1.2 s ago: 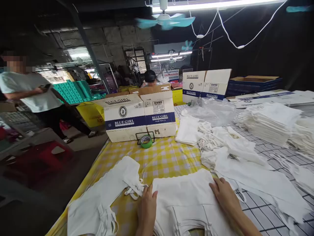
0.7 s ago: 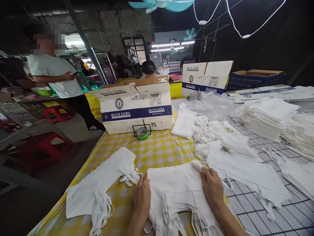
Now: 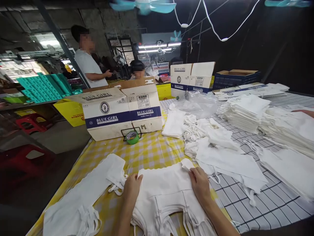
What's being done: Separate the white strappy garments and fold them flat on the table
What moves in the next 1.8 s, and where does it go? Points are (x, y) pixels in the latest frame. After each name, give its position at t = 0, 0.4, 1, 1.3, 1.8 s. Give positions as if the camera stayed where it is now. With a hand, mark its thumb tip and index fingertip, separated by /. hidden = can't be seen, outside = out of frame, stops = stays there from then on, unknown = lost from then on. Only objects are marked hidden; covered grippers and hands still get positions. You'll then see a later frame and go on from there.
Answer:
white strappy garment: (166, 186) (166, 183) (166, 184) (165, 181) (157, 156)
left hand: (141, 174)/(140, 178) (140, 172)/(140, 173) (142, 171)/(143, 170) (140, 168)/(141, 170) (125, 148)/(126, 149)
right hand: (191, 172)/(189, 172) (191, 171)/(189, 170) (190, 171)/(188, 170) (190, 168)/(190, 170) (190, 140)/(188, 143)

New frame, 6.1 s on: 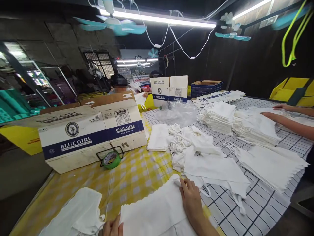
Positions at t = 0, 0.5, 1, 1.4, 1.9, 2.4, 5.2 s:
white strappy garment: (155, 215) (156, 222) (151, 217) (143, 207) (143, 213) (146, 208) outside
right hand: (183, 187)/(179, 180) (184, 188)/(182, 188) (181, 184)/(184, 189) (173, 170)/(178, 175) (164, 178)/(171, 182) (168, 177)/(173, 181) (155, 188)/(151, 181)

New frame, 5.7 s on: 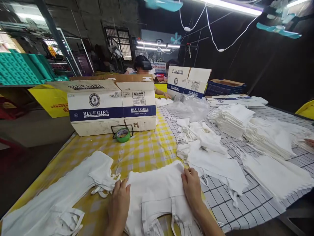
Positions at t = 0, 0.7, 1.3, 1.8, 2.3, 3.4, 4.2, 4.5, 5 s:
white strappy garment: (156, 189) (157, 189) (159, 184) (153, 147) (136, 137) hidden (56, 202) stops
left hand: (128, 184)/(128, 179) (130, 181)/(126, 188) (125, 177)/(126, 178) (106, 149)/(108, 150) (76, 145)/(82, 144) unknown
right hand: (184, 174)/(182, 170) (183, 174)/(183, 175) (185, 172)/(188, 178) (184, 137)/(183, 140) (166, 120)/(164, 121) (115, 165)/(111, 158) (183, 173)/(181, 170) (180, 172)/(182, 174) (182, 175)/(180, 170)

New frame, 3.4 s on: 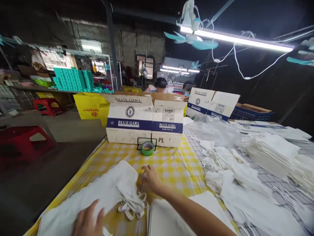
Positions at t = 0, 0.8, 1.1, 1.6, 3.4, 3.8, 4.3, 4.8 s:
white strappy garment: (177, 220) (181, 223) (180, 225) (187, 224) (194, 224) (199, 187) (183, 160) outside
right hand: (144, 179)/(141, 169) (224, 209)/(218, 203) (218, 207)/(220, 211) (223, 212)/(218, 205) (220, 211)/(219, 209) (230, 173)/(221, 167) (211, 142)/(204, 142) (165, 159)/(165, 164)

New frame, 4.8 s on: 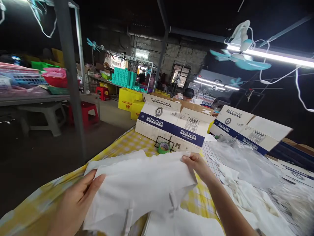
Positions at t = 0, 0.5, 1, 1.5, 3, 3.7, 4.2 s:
white strappy garment: (142, 185) (112, 163) (137, 168) (170, 175) stops
white strappy garment: (182, 224) (182, 224) (182, 224) (182, 224) (182, 235) (206, 185) (206, 158)
left hand: (103, 176)/(104, 174) (92, 168)/(92, 169) unknown
right hand: (183, 158)/(181, 162) (143, 155)/(144, 159) (150, 160)/(152, 154) outside/(230, 234) outside (265, 204)/(261, 211) (256, 165)/(246, 165)

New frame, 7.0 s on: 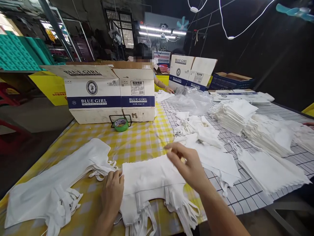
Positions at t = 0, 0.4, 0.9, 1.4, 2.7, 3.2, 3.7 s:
white strappy garment: (151, 178) (150, 178) (150, 178) (141, 144) (50, 179) (54, 178) (54, 178)
left hand: (123, 175)/(122, 174) (122, 171)/(121, 171) (122, 172)/(122, 177) (107, 145)/(105, 153) outside (97, 179)/(100, 178) (121, 177)/(122, 175)
right hand: (186, 167)/(181, 166) (180, 168)/(181, 168) (178, 161)/(177, 163) (176, 129)/(174, 131) (90, 138)/(91, 139) (148, 155)/(146, 151) (177, 167)/(177, 163)

